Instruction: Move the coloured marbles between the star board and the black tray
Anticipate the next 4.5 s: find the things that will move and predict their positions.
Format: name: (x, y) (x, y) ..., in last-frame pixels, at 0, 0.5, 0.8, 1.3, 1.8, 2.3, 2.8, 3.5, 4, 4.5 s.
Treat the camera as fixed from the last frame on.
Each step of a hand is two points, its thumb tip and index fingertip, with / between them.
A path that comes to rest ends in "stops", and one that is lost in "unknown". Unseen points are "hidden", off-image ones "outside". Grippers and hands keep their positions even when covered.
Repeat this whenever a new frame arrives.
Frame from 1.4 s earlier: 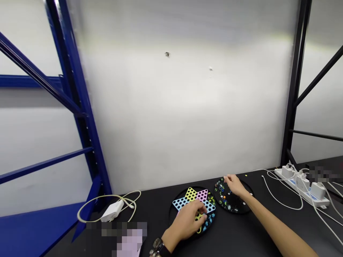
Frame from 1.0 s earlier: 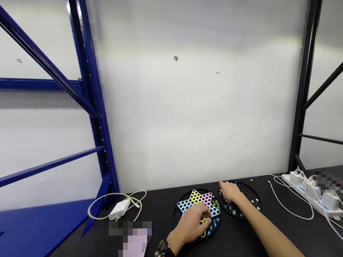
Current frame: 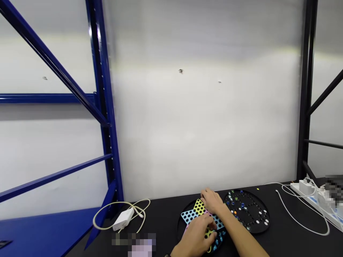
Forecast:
left hand: (213, 235)/(215, 231) (214, 234)/(216, 231) (216, 231)/(217, 230) stops
right hand: (202, 197)/(201, 198) (201, 205)/(198, 199) (223, 186)/(221, 181) (229, 194)/(227, 192) (230, 193)/(228, 192) (245, 177)/(245, 182) (262, 204)/(264, 208) (239, 221)/(240, 225) (238, 211)/(251, 223) (245, 204)/(250, 212)

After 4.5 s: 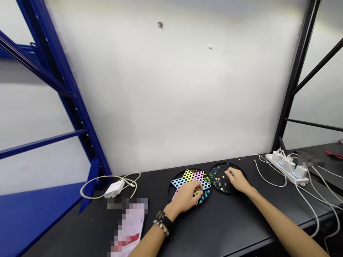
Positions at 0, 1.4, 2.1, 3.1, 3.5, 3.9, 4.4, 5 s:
handful of dark blue marbles: hidden hidden hidden (230, 159) (227, 161) (224, 162) (220, 165) hidden
left hand: (201, 192)/(202, 192) (184, 174)/(185, 176) (186, 174)/(186, 177) stops
right hand: (226, 172)/(229, 178) (174, 208)/(173, 202) (226, 173)/(224, 170) (228, 154)/(226, 157) (214, 168)/(214, 169) (213, 170)/(214, 170) (220, 159)/(219, 162) (212, 166)/(213, 171)

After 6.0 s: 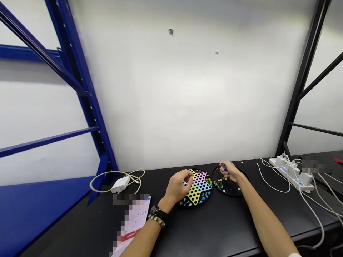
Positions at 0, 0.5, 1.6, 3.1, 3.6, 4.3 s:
round multicoloured star board: (193, 186) (193, 186) (194, 194) (194, 200) stops
handful of dark blue marbles: (225, 168) hidden hidden (179, 216) stops
left hand: (191, 177)/(192, 180) (192, 177)/(192, 179) (181, 182)/(178, 186) (184, 175)/(181, 180) (185, 177)/(183, 182) (187, 180)/(186, 185)
right hand: (220, 161)/(221, 166) (220, 180)/(225, 184) (207, 173)/(209, 178) (186, 193)/(187, 190) (224, 180)/(222, 180) unknown

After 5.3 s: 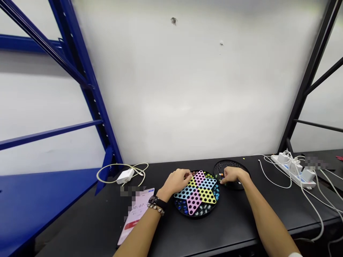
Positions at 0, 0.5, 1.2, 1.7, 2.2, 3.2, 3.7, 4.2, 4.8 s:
left hand: (191, 175)/(189, 180) (192, 174)/(190, 180) (192, 175)/(190, 181) (193, 174)/(192, 180) (192, 175)/(192, 180) (192, 174)/(192, 179) (192, 174)/(191, 180) (180, 160)/(182, 165) (178, 159)/(181, 165)
right hand: (222, 183)/(228, 180) (227, 186)/(227, 183) (218, 178)/(217, 178) (216, 176)/(215, 173) (214, 175)/(216, 179) (237, 160)/(238, 164) (216, 165)/(217, 165) (194, 171)/(195, 172) unknown

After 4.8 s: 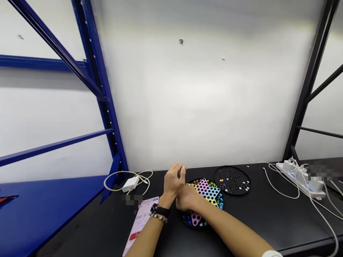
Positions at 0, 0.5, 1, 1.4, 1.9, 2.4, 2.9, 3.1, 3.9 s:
round black-rimmed tray lid: (233, 181) (233, 181) (233, 181) (233, 181) (233, 181) (233, 181) (233, 181) (233, 181) (233, 167)
left hand: (184, 167)/(186, 172) (186, 168)/(188, 174) (190, 195)/(186, 194) (190, 193)/(188, 192) (180, 192)/(185, 191) (178, 181)/(182, 181) (182, 180)/(184, 180) (184, 189)/(186, 189) (187, 182)/(188, 183)

